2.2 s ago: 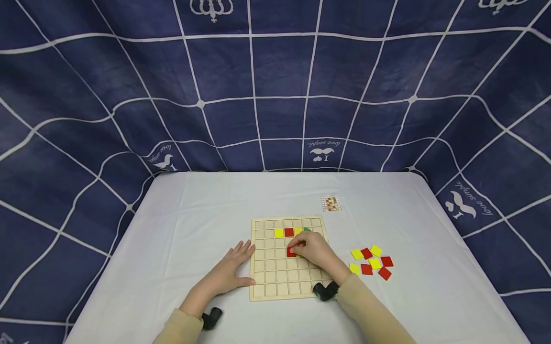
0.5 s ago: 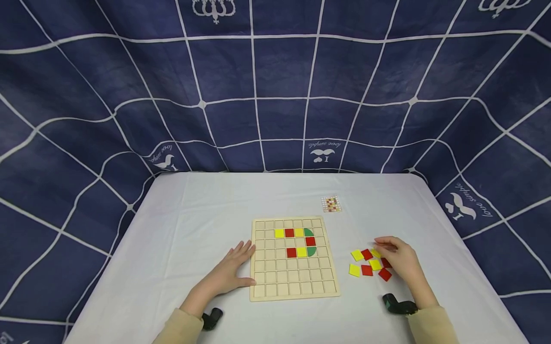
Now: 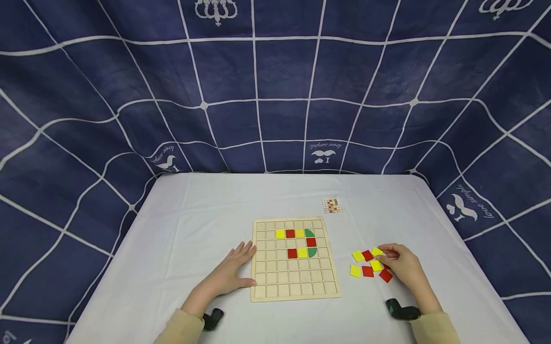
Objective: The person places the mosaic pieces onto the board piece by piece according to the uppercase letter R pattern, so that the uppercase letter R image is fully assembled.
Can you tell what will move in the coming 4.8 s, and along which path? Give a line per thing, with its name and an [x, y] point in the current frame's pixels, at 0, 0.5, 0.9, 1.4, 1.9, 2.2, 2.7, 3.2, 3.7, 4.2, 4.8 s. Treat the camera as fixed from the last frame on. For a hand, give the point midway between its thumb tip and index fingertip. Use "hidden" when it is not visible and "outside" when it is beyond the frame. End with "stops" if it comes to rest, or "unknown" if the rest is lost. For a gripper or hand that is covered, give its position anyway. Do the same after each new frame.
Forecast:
yellow square tile: [378, 252] [377, 252] [370, 246] [327, 245] [292, 248] [282, 251] stops
right hand: [380, 257] [377, 257] [372, 251] [328, 247] [290, 250] [279, 252] [277, 256] [282, 253] [327, 246] [361, 249] [361, 260]

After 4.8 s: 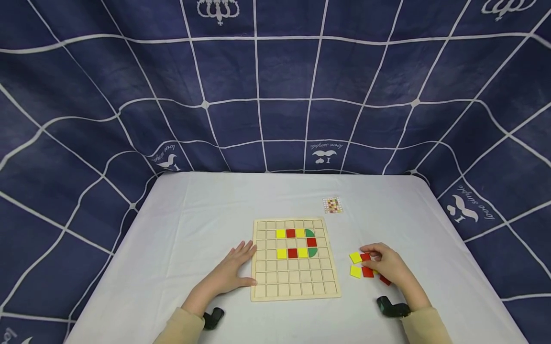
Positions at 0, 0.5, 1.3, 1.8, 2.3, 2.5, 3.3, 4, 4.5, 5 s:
red square tile: [365, 257] [369, 256] [334, 240] [297, 239] [284, 241] stops
right hand: [362, 261] [365, 261] [332, 240] [295, 239] [280, 243] [280, 244] [284, 242] [347, 242] [382, 259] [388, 272]

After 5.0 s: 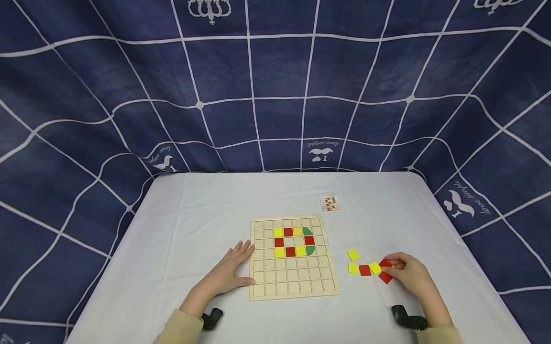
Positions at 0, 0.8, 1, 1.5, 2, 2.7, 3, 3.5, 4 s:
red square tile: [385, 264] [383, 260] [377, 255] [330, 255] [291, 262] [279, 262] stops
right hand: [385, 268] [384, 264] [377, 259] [331, 259] [290, 264] [275, 266] [276, 266] [279, 265] [321, 252]

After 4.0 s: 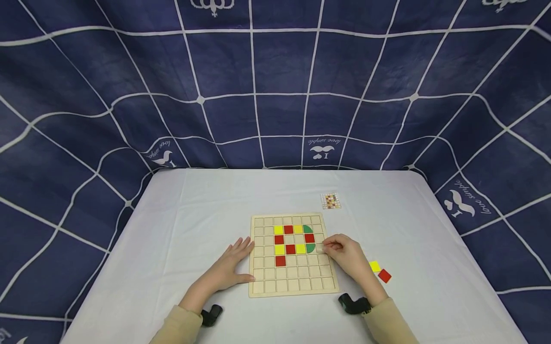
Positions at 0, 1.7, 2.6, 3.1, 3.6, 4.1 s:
yellow square tile: hidden [351, 253] [293, 262] [281, 271] stops
right hand: [321, 250] [350, 256] [291, 264] [277, 273] [276, 275] [282, 269]

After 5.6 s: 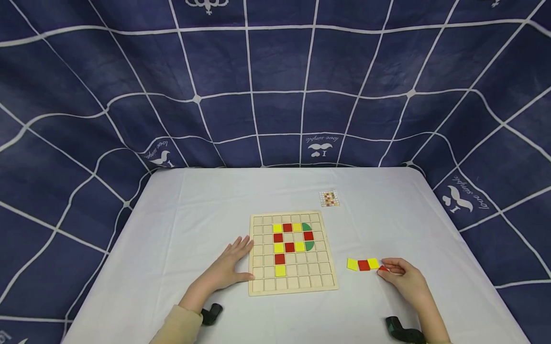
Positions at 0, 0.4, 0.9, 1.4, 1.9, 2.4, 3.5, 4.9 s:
red square tile: [383, 270] [384, 270] [376, 267] [320, 263] [284, 278] [281, 283] stops
right hand: [381, 270] [381, 273] [374, 273] [316, 269] [280, 280] [275, 285] [312, 261] [346, 267]

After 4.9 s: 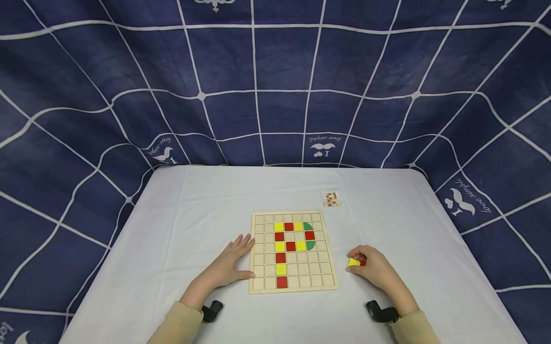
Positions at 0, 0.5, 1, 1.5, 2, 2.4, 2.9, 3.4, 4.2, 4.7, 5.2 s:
yellow square tile: [354, 263] [347, 257] [310, 251] [293, 254] stops
red square tile: [363, 263] [363, 263] [363, 263] [363, 263] [363, 263] [363, 263] [363, 263] [363, 263] [365, 266] [364, 261] [356, 252]
right hand: [347, 268] [338, 262] [307, 255] [290, 256] [287, 259] [289, 260] [308, 253] [347, 253] [360, 270] [359, 267] [352, 259]

